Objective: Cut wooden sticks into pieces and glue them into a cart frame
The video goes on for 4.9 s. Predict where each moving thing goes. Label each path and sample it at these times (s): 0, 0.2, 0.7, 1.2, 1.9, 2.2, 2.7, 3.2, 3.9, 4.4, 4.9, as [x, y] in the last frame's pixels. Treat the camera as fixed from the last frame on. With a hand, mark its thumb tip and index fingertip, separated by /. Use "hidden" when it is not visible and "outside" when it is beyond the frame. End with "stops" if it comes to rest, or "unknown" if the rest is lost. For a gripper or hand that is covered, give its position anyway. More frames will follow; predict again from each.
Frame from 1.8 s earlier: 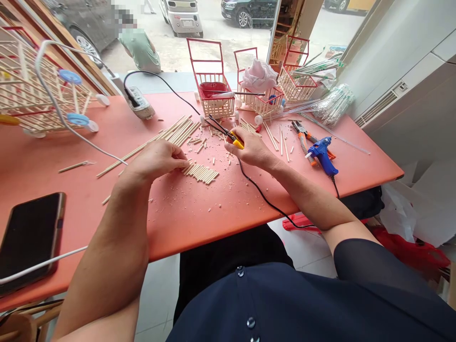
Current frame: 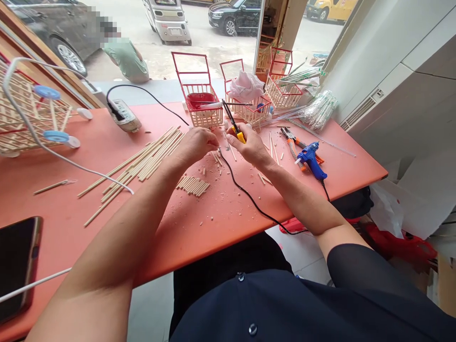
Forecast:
yellow-handled wire cutters: [237, 129] [236, 129] [236, 128] [223, 142] [215, 153] [215, 155] [219, 149] [225, 143] [220, 150] stops
short wooden stick: [219, 149] [217, 149] [219, 146] [215, 159] [207, 160] [207, 162] [208, 154] [206, 156] [203, 149] [204, 152] [205, 153]
left hand: [217, 147]/[217, 150] [215, 149]/[213, 153] [221, 150]/[217, 151] [225, 157]/[218, 160] [218, 153]/[208, 157] [218, 155]/[207, 156] [216, 153]/[210, 153] [214, 149]/[210, 151] [214, 149]/[208, 150] [215, 152]/[210, 153] [214, 154]/[211, 153]
right hand: [217, 133]/[228, 135] [218, 133]/[227, 135] [217, 129]/[229, 138] [208, 151]/[218, 151] [200, 165]/[204, 148] [202, 167]/[203, 147] [207, 159]/[203, 142] [211, 152]/[207, 141] [211, 159]/[216, 157] [214, 161]/[219, 159] [212, 161]/[225, 162]

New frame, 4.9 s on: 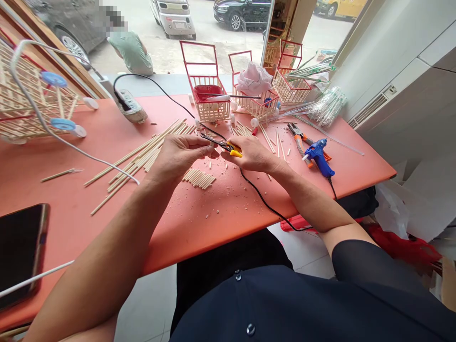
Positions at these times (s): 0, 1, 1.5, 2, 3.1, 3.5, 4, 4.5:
left hand: [222, 147]/[218, 146] [219, 144]/[215, 144] [218, 145]/[217, 145] [224, 138]/[215, 146] [221, 134]/[215, 142] stops
right hand: [219, 154]/[231, 156] [210, 148]/[228, 152] [220, 149]/[233, 154] [214, 149]/[228, 154] [214, 150]/[227, 153] [214, 151]/[231, 152] [219, 150]/[238, 152] [214, 144]/[234, 144]

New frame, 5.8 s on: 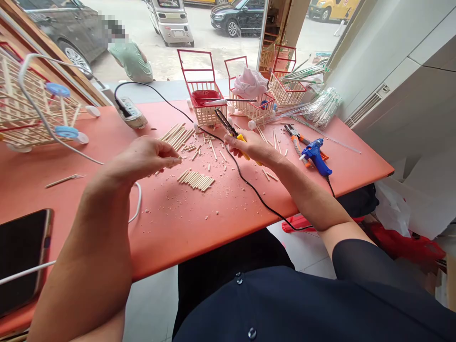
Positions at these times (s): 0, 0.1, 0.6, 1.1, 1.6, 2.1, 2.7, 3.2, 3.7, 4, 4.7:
yellow-handled wire cutters: [234, 133] [231, 136] [228, 140] [222, 147] [219, 153] [217, 155] [233, 126] [243, 120] [244, 119] [238, 124] [234, 131]
short wooden stick: [181, 159] [180, 163] [183, 152] [205, 134] [194, 127] [200, 143] [203, 142] hidden hidden hidden hidden
short wooden stick: hidden hidden hidden hidden hidden hidden hidden hidden [222, 143] [200, 146] [200, 153]
left hand: [180, 162]/[178, 165] [179, 168]/[176, 169] [187, 157]/[183, 159] [208, 133]/[198, 134] [190, 124]/[187, 130] [211, 145]/[207, 146] [211, 146]/[204, 142] [221, 154]/[221, 161] [219, 147]/[221, 149] [209, 149]/[203, 147] [203, 157]/[201, 155]
right hand: [214, 133]/[229, 146] [213, 137]/[229, 149] [210, 141]/[222, 154] [210, 140]/[212, 163] [204, 150]/[210, 171] [207, 142]/[214, 174] [222, 111]/[216, 146] [231, 101]/[224, 131] [231, 103]/[229, 133] [222, 110]/[226, 138] [214, 124]/[223, 144]

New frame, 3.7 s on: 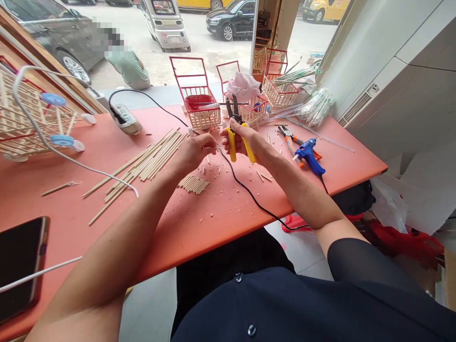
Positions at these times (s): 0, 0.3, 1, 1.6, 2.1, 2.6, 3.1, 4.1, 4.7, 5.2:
yellow-handled wire cutters: [236, 122] [230, 127] [227, 134] [222, 141] [219, 145] [222, 141] [226, 143] [220, 150] stops
short wooden stick: [217, 145] [194, 149] [195, 156] [211, 154] [213, 158] [214, 158] [207, 146] stops
left hand: [214, 149]/[215, 152] [203, 152]/[197, 150] [198, 160]/[195, 158] [219, 163]/[211, 153] [223, 165]/[211, 154] [226, 159]/[216, 159] [216, 153]/[210, 151] [211, 156]/[209, 149] [208, 155]/[209, 149] [208, 154]/[208, 153]
right hand: [222, 107]/[222, 136] [213, 114]/[219, 140] [206, 127]/[216, 147] [200, 149]/[215, 152] [208, 158]/[216, 157] [210, 153]/[217, 153] [214, 152]/[222, 153] [211, 157]/[223, 160] stops

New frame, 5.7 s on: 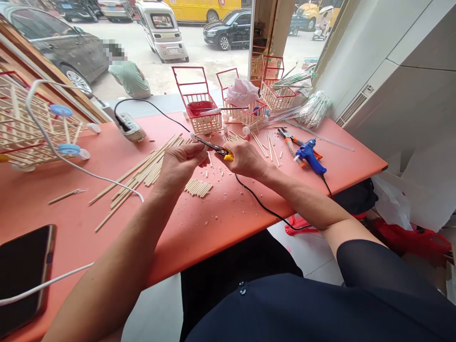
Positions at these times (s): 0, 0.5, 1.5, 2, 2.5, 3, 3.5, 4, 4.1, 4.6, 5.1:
yellow-handled wire cutters: [222, 151] [223, 150] [223, 152] [223, 152] [227, 139] [222, 147] [219, 152] [217, 154] [217, 155] [221, 147] [225, 142]
short wooden stick: [205, 147] [208, 145] [208, 148] [207, 149] [202, 153] [206, 151] [205, 145] [203, 142] [201, 142] [177, 131] [153, 130]
left hand: [211, 155]/[211, 156] [209, 151]/[211, 154] [218, 152]/[215, 155] [213, 154]/[210, 156] [211, 152]/[206, 155] [213, 153]/[206, 156] [215, 146]/[206, 152] [205, 145]/[203, 151] [204, 145]/[202, 150] [185, 135]/[181, 140] [193, 136]/[195, 133]
right hand: [217, 156]/[226, 159] [205, 158]/[225, 163] [211, 157]/[224, 158] [212, 158]/[228, 160] [207, 136]/[223, 153] [205, 146]/[215, 162] [200, 157]/[212, 169] [201, 162]/[217, 165] [201, 162]/[216, 165] [225, 154]/[224, 142] [220, 148]/[223, 140]

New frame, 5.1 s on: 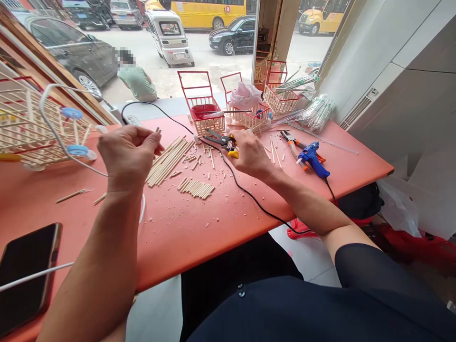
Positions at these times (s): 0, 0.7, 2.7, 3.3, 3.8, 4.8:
yellow-handled wire cutters: [228, 144] [251, 117] [238, 137] [237, 139] stops
short wooden stick: [157, 132] [185, 160] hidden hidden hidden hidden
short wooden stick: hidden hidden [217, 148] [206, 142] [215, 141] [225, 156]
left hand: [196, 137]/[198, 135] [187, 163]/[182, 166] [214, 150]/[211, 154] [213, 148]/[206, 146] [219, 155]/[214, 152] [235, 167]/[228, 157]
right hand: [223, 150]/[226, 142] [235, 101]/[220, 119] [220, 136]/[228, 152] [221, 140]/[228, 154] [220, 144]/[228, 154] [214, 147]/[226, 151]

